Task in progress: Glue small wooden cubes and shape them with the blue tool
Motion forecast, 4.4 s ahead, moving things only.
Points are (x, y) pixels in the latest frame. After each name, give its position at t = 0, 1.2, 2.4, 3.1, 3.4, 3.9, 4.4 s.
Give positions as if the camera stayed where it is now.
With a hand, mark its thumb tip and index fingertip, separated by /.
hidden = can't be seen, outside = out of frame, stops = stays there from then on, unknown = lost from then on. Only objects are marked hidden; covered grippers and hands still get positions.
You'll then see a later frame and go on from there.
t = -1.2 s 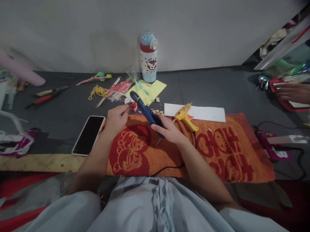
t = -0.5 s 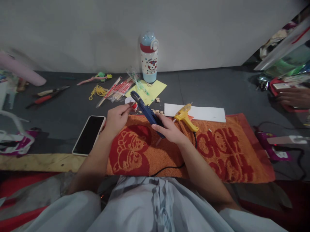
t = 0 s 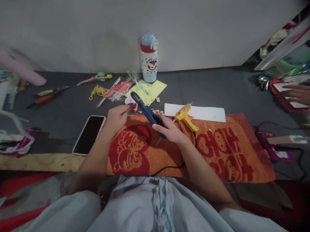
thin wooden stick: (130, 108) (128, 109) (119, 101) (118, 102) (122, 98) (130, 104) (130, 107)
left hand: (129, 109)/(134, 110) (129, 111)/(129, 119) (151, 119)/(150, 114) (149, 117)/(149, 114) (138, 112)/(134, 105) (126, 108)/(131, 103) (130, 110)/(134, 106)
right hand: (152, 125)/(150, 115) (150, 126)/(148, 118) (145, 123)/(143, 114) (145, 123)/(142, 115) (147, 121)/(145, 116) stops

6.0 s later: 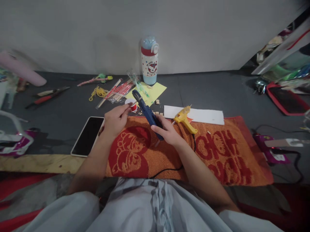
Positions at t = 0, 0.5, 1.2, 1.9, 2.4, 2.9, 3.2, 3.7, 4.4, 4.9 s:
thin wooden stick: (130, 106) (129, 107) (128, 109) (130, 106) (118, 109) (118, 109) (118, 109) (121, 107) (132, 109) (131, 107)
left hand: (129, 109)/(131, 105) (127, 108)/(131, 105) (127, 109)/(131, 108) (133, 111)/(133, 105) (150, 120)/(150, 118) (151, 121)/(148, 117) (151, 121)/(148, 116) (138, 114)/(137, 112) (129, 112)/(134, 109) (129, 109)/(132, 108)
right hand: (150, 126)/(149, 116) (152, 124)/(149, 117) (151, 126)/(148, 118) (151, 122)/(149, 120) (146, 126)/(142, 119) (145, 126)/(142, 118) (145, 126)/(142, 118) (147, 124)/(144, 119) (145, 126)/(146, 117) (149, 127)/(145, 120)

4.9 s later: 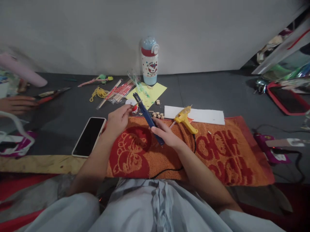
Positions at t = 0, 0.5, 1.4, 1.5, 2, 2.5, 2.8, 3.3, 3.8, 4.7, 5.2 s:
blue ratchet cutter: (147, 117) (147, 118) (147, 115) (147, 115) (147, 115) (147, 112) (144, 112) (143, 113) (144, 111) (144, 113) (147, 117)
thin wooden stick: (132, 107) (130, 109) (130, 108) (130, 108) (130, 107) (122, 106) (120, 107) (119, 107) (119, 106) (131, 107) (132, 107)
left hand: (130, 110)/(133, 109) (129, 111)/(133, 109) (129, 110)/(132, 107) (128, 110)/(132, 107) (128, 110)/(132, 111) (138, 114)/(137, 113) (151, 119)/(150, 118) (151, 120)/(149, 117) (152, 120)/(149, 117) (127, 110)/(131, 107) (127, 111)/(132, 108)

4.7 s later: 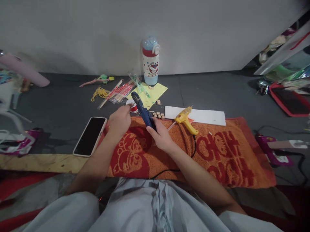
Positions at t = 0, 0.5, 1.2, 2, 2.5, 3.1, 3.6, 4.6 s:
right hand: (146, 127)/(148, 119) (150, 126)/(147, 121) (148, 131)/(150, 117) (150, 134)/(151, 116) (150, 131)/(152, 115) (149, 131)/(151, 117) (150, 130)/(151, 117) (152, 132)/(150, 117)

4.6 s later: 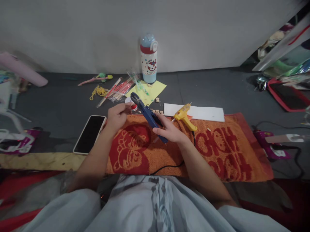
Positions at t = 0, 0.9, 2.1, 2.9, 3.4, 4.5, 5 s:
right hand: (151, 129)/(149, 114) (150, 129)/(151, 112) (151, 129)/(155, 109) (149, 129)/(149, 116) (149, 126)/(150, 114) (152, 123)/(151, 113) (153, 123)/(151, 113)

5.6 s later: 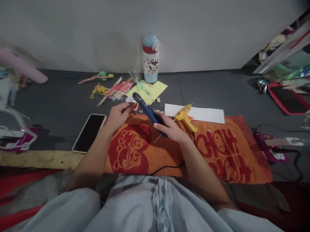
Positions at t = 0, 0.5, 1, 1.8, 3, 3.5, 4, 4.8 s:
blue ratchet cutter: (149, 113) (149, 113) (149, 113) (147, 109) (144, 111) (142, 113) (142, 113) (144, 112)
thin wooden stick: (131, 106) (131, 106) (131, 106) (123, 103) (118, 103) (129, 103) (130, 104) (130, 106)
left hand: (132, 107)/(135, 105) (132, 107)/(135, 105) (132, 107)/(136, 106) (146, 114)/(144, 114) (131, 106)/(130, 101) (127, 105)/(130, 106) (128, 105)/(130, 108) (129, 108)/(133, 107)
right hand: (153, 124)/(152, 113) (153, 124)/(152, 113) (153, 123)/(152, 113) (149, 120)/(147, 115) (146, 120)/(143, 120) (144, 123)/(141, 120) (144, 124)/(141, 119) (146, 127)/(149, 114)

